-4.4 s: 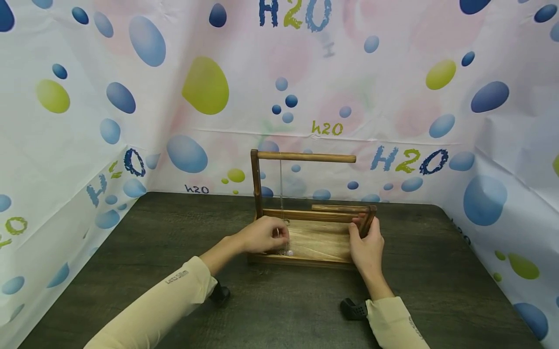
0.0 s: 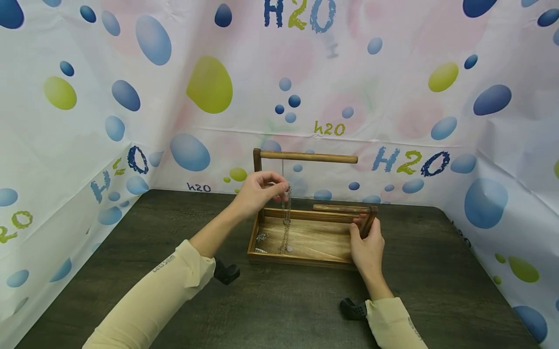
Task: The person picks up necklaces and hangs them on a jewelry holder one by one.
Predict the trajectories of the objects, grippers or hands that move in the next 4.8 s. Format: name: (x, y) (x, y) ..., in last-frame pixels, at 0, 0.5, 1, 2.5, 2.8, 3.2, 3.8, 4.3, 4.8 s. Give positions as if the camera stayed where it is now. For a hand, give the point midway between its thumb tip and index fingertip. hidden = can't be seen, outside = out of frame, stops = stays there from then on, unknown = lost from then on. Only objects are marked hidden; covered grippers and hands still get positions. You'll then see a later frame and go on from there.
thick silver chain necklace: (287, 221) (291, 218) (289, 216) (286, 205) (290, 201) (291, 201) (294, 198) (296, 199) (301, 196)
left hand: (288, 187) (289, 184) (288, 180) (284, 158) (289, 158) (295, 156) (299, 155) (301, 154) (308, 153)

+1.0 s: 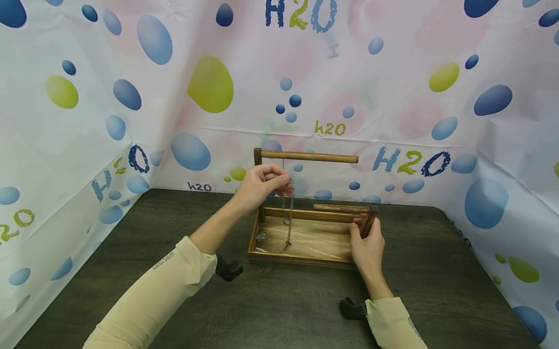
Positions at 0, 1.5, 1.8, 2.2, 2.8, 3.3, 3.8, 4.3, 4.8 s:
thick silver chain necklace: (290, 215) (286, 204) (291, 201) (291, 200) (295, 197) (297, 198) (301, 196) (308, 194) (312, 193)
left hand: (289, 179) (285, 158) (289, 157) (296, 156) (299, 154) (302, 154) (309, 153) (314, 153) (321, 152)

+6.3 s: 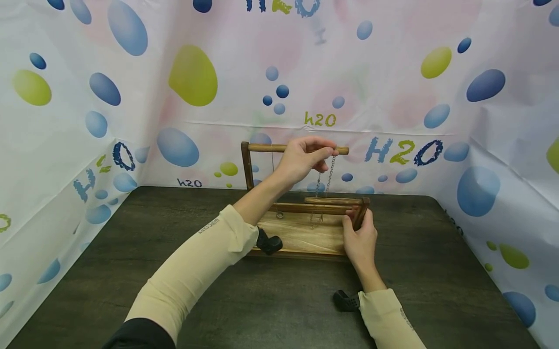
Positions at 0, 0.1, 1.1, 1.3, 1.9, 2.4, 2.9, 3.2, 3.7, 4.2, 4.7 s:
thick silver chain necklace: (324, 186) (325, 186) (340, 185) (341, 185) (342, 182) (334, 180) (343, 181) (344, 181) (334, 180) (325, 181) (307, 180)
left hand: (335, 148) (336, 149) (355, 149) (358, 148) (355, 142) (347, 141) (359, 143) (358, 141) (347, 141) (333, 141) (315, 141)

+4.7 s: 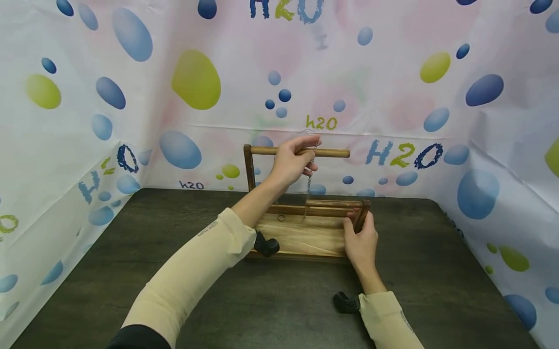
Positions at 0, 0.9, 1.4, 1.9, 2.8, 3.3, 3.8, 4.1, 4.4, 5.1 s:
thick silver chain necklace: (309, 182) (296, 183) stops
left hand: (316, 144) (301, 147) (300, 149) (298, 154) (288, 178) (276, 209) (265, 225) (264, 227) (258, 230) (257, 230)

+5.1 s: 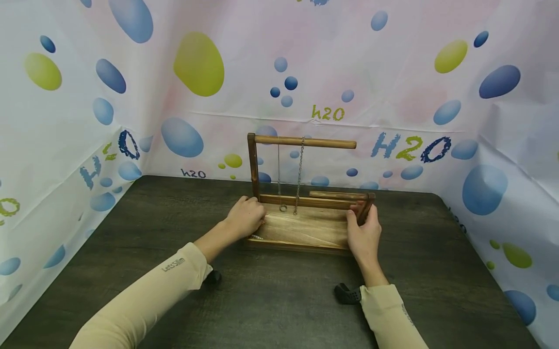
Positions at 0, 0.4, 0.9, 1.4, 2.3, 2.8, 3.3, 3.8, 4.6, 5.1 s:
thin silver chain necklace: hidden hidden hidden hidden (268, 217) (269, 212) (271, 206) stops
left hand: (259, 221) (260, 220) (258, 221) (259, 222) (265, 206) (266, 196) (267, 187) (267, 177) (267, 176) (271, 172)

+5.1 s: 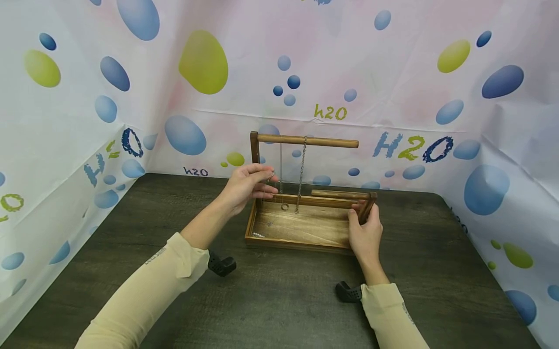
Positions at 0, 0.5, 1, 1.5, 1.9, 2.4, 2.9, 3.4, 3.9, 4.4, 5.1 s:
thin silver chain necklace: (272, 201) (270, 195) (273, 187) (276, 183) (279, 182) (282, 180) (295, 179) (309, 177) (318, 177) (328, 177) (341, 176)
left hand: (273, 171) (273, 162) (277, 150) (281, 142) (286, 138) (290, 138) (302, 136) (317, 136) (328, 137) (339, 139) (355, 143)

